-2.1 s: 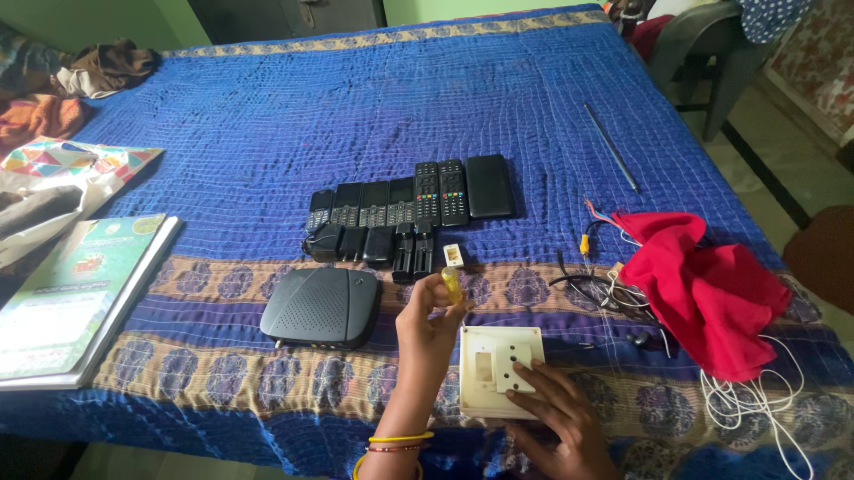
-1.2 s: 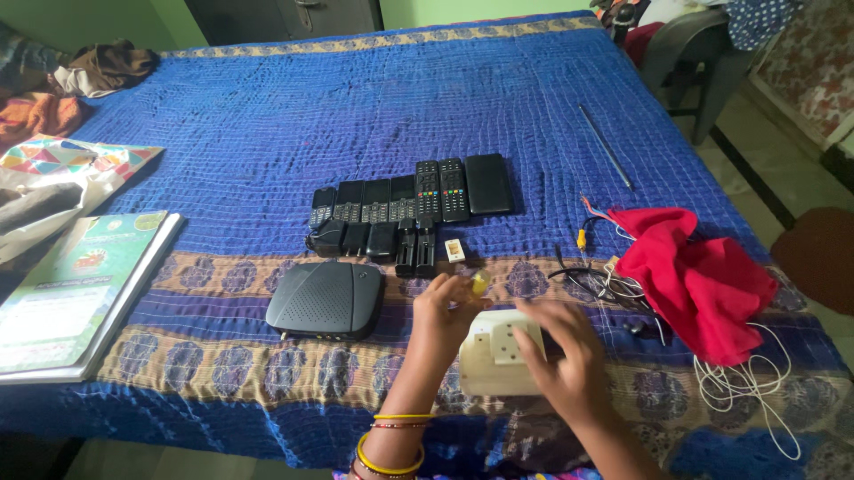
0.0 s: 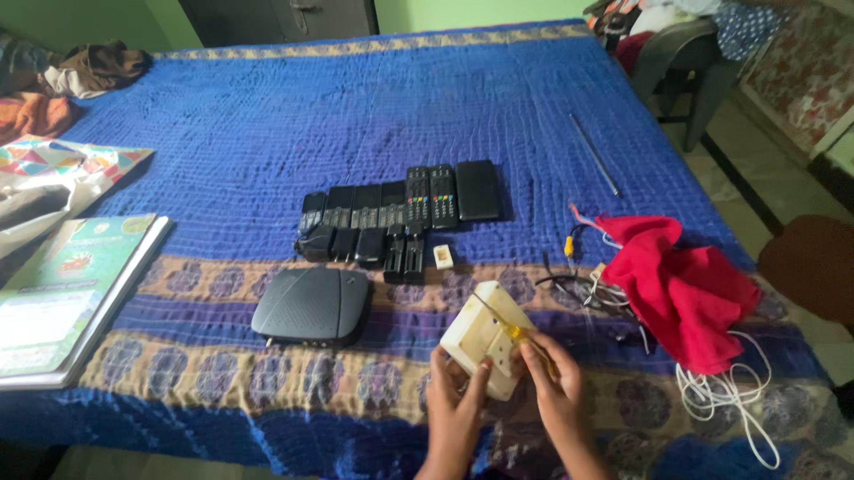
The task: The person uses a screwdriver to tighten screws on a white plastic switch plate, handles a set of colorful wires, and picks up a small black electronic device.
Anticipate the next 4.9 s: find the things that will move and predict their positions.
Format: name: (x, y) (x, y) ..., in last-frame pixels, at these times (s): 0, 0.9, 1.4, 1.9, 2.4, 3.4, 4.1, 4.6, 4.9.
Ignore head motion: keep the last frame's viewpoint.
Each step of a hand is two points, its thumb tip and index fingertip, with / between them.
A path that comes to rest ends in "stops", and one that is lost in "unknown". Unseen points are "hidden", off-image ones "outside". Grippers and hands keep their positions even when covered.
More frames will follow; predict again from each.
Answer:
yellow-handled screwdriver: (515, 333) (546, 398) (543, 397) (549, 383) (534, 375) (538, 376) (542, 372) (533, 370) (526, 366)
white plastic switch plate: (488, 339) (466, 389) (472, 383) (478, 385) (474, 390) (472, 395) (476, 394) (476, 391) (478, 385)
white plastic switch back box: (478, 341) (446, 382) (455, 376) (462, 377) (460, 382) (461, 385) (464, 385) stops
left hand: (486, 362)/(466, 341) (464, 376)/(454, 328) (470, 378)/(462, 327) (481, 381)/(479, 335) (476, 375)/(470, 326) (478, 384)/(471, 340) (479, 389)/(472, 343) (479, 387)/(470, 341) (482, 391)/(474, 348)
right hand: (525, 351)/(520, 336) (546, 413)/(550, 391) (549, 410)/(547, 396) (551, 390)/(550, 391) (548, 401)/(545, 396) (548, 379)/(541, 377) (543, 380)/(538, 393) (533, 368)/(526, 362) (528, 366)/(522, 368)

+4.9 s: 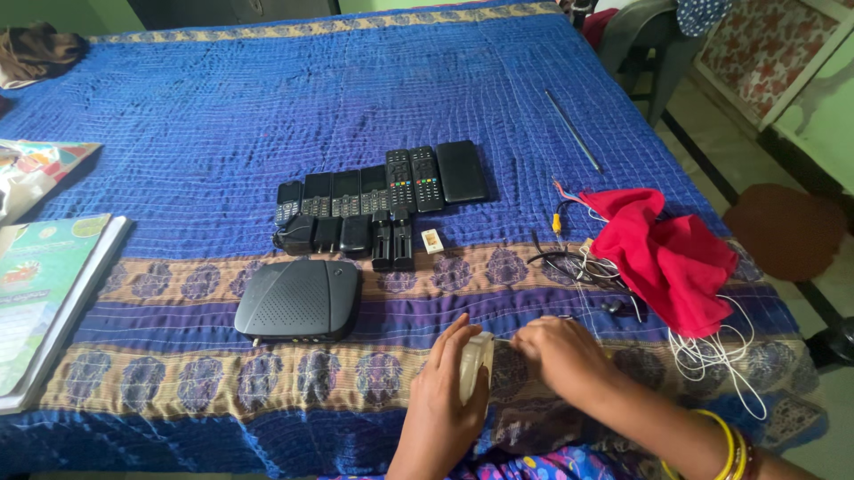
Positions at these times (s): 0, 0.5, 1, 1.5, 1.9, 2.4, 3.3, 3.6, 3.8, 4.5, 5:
yellow-handled screwdriver: (520, 343) (552, 342) (566, 336) (561, 344) (598, 399) (580, 364) (545, 297) (543, 294) (538, 291) (520, 273) (502, 275)
white plastic switch plate: (480, 367) (477, 370) (457, 366) (477, 350) stops
white plastic switch back box: (470, 365) (468, 369) (444, 367) (474, 355) (473, 356) (477, 354) (474, 352) (473, 350) (473, 350) (474, 351) (478, 357)
small metal screw: hidden (496, 340) (532, 316) hidden hidden hidden hidden hidden hidden hidden hidden
left hand: (483, 372)/(473, 329) (481, 376)/(470, 329) (438, 344)/(426, 312) (445, 335)/(437, 307) (446, 328)/(437, 308) (523, 439)/(514, 427) (488, 403)/(446, 303) (481, 393)/(442, 303) (482, 393)/(443, 303) (488, 385)/(447, 294) (504, 258)/(519, 243)
right hand: (523, 342)/(516, 345) (513, 342)/(519, 348) (535, 332)/(540, 328) (543, 333)/(549, 300) (602, 356)/(583, 344) (528, 449)/(516, 416) (548, 301)/(552, 288) (541, 297)/(547, 285) (535, 294)/(543, 287) (505, 273)/(539, 272) (493, 300)/(507, 264)

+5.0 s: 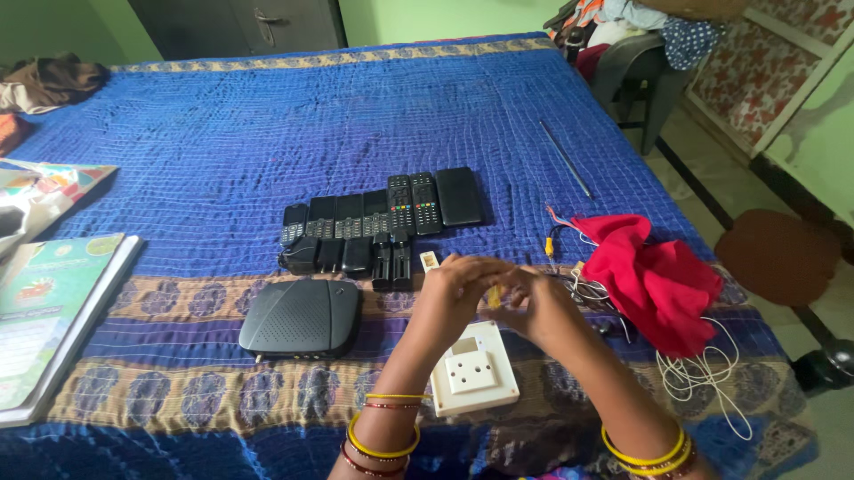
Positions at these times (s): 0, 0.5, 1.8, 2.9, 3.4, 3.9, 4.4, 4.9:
yellow-handled screwdriver: (494, 296) (495, 297) (492, 285) (537, 324) (558, 323) stops
left hand: (494, 279)/(507, 265) (526, 280)/(482, 277) (496, 278)/(499, 250) (546, 312)/(536, 294) (494, 325)/(497, 309) (496, 324)/(498, 298) (499, 322)/(498, 309) (494, 320)/(493, 319)
right hand: (486, 320)/(500, 286) (492, 408)/(517, 301) (487, 408)/(512, 302) (522, 340)/(515, 361) (544, 333)/(518, 339) stops

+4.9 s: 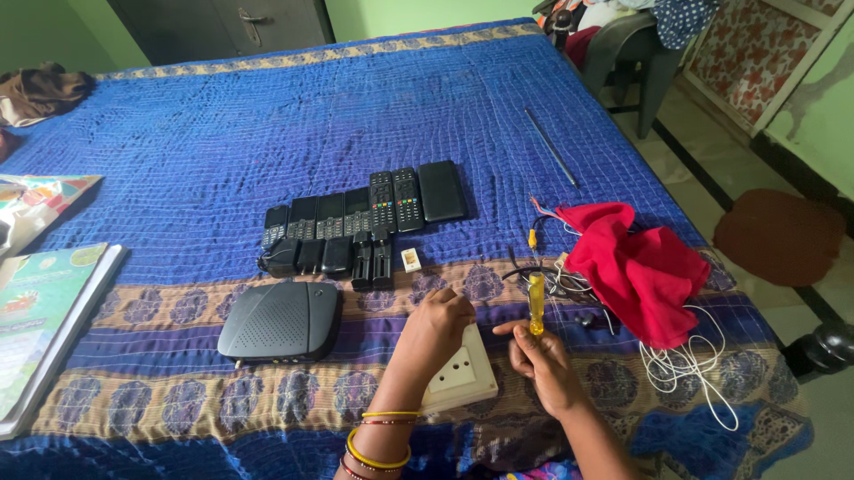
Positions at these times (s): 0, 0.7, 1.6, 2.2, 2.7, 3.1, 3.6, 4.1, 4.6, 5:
yellow-handled screwdriver: (536, 320) (540, 318) (615, 362) (628, 381) (601, 389) (556, 377) (555, 372) (604, 425) (548, 455) (577, 450)
white plastic switch plate: (455, 367) (455, 367) (455, 367) (454, 359) (409, 314) (333, 343) (386, 356) (440, 382) (467, 407) (467, 407)
left hand: (471, 317)/(469, 316) (467, 319)/(472, 315) (520, 305)/(508, 301) (462, 416)/(466, 305) (437, 364)/(405, 269) (278, 358)/(343, 299) (336, 361)/(404, 309) (425, 391)/(457, 341) (428, 399)/(493, 363) (431, 397)/(501, 360)
right hand: (521, 329)/(496, 337) (524, 328)/(499, 335) (591, 353)/(562, 349) (601, 382)/(577, 383) (578, 394)/(559, 396) (563, 401)/(549, 388) (560, 393)/(554, 379) (589, 425)/(594, 407) (552, 471)/(554, 444) (584, 465)/(576, 441)

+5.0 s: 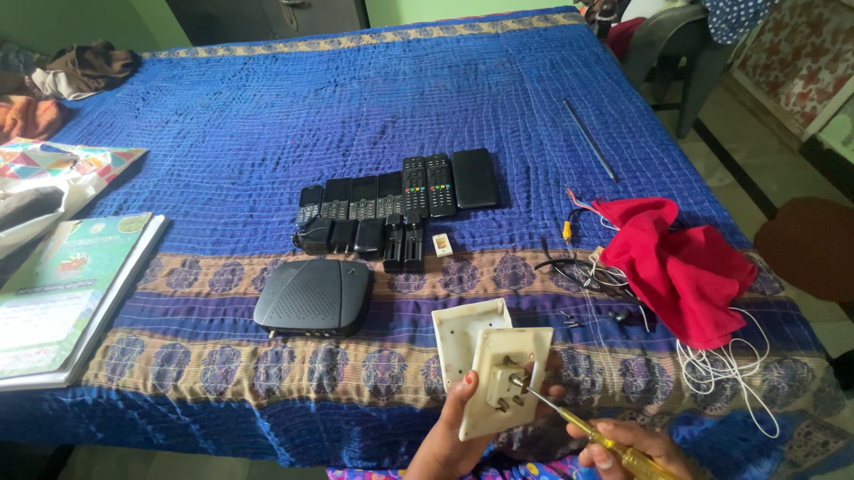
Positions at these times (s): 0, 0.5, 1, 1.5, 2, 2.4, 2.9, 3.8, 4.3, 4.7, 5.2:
yellow-handled screwdriver: (603, 441) (619, 440) (638, 441) (624, 439) (567, 452) (597, 447) (608, 450) (576, 451) (572, 448) (583, 449) (645, 425)
white plastic switch plate: (507, 381) (503, 381) (511, 391) (488, 371) (495, 378) (496, 380) (499, 390) (500, 381) (497, 379) (499, 376) (457, 348)
left hand: (469, 370)/(537, 342) (478, 374)/(515, 358) (517, 420)/(524, 342) (427, 350)/(514, 322) (435, 359)/(520, 329) (460, 373)/(519, 338) (483, 382)/(512, 350) (468, 360)/(514, 336) (468, 357)/(517, 342) (472, 362)/(507, 346) (470, 361)/(450, 305)
right hand: (610, 457)/(603, 432) (601, 441)/(605, 420) (611, 429)/(604, 437) (626, 447)/(624, 426) (567, 462)/(581, 439) (582, 450)/(590, 426) (597, 449)/(596, 417) (568, 454)/(578, 433) (568, 452)/(580, 432) (583, 456)/(588, 430) (631, 412)/(624, 417)

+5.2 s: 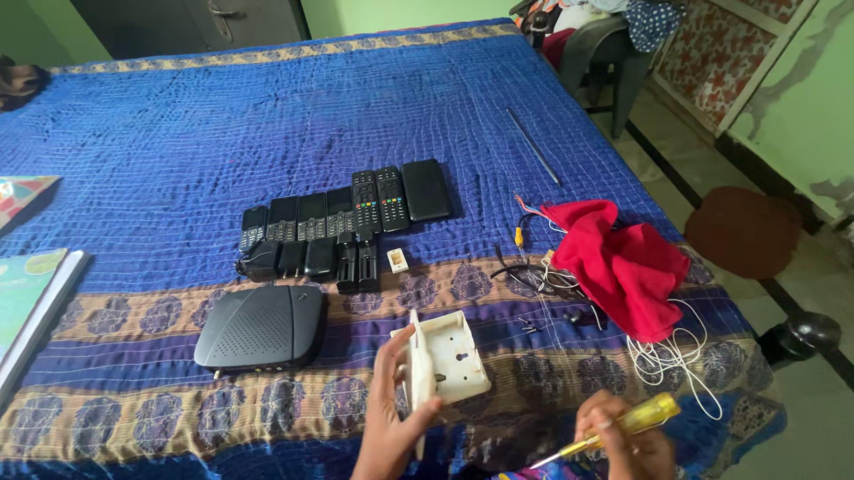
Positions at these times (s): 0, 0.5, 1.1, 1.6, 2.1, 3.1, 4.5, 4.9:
yellow-handled screwdriver: (611, 431) (591, 392) (565, 363) (563, 362) (565, 361) (565, 359) (605, 354) (544, 317)
white plastic switch plate: (420, 376) (447, 345) (454, 345) (454, 344) (452, 343) (454, 361) (467, 344) (468, 345)
left hand: (434, 391)/(410, 329) (458, 395)/(447, 311) (462, 392)/(466, 316) (461, 393)/(467, 319) (457, 388)/(463, 324) (485, 419)/(438, 335) (489, 392)/(473, 300) (492, 391)/(476, 297)
right hand: (597, 419)/(591, 425) (579, 381)/(569, 383) (549, 361)/(540, 367) (547, 360)/(539, 363) (548, 361)/(540, 365) (545, 363)/(538, 368) (582, 344)/(576, 344) (532, 322)/(551, 323)

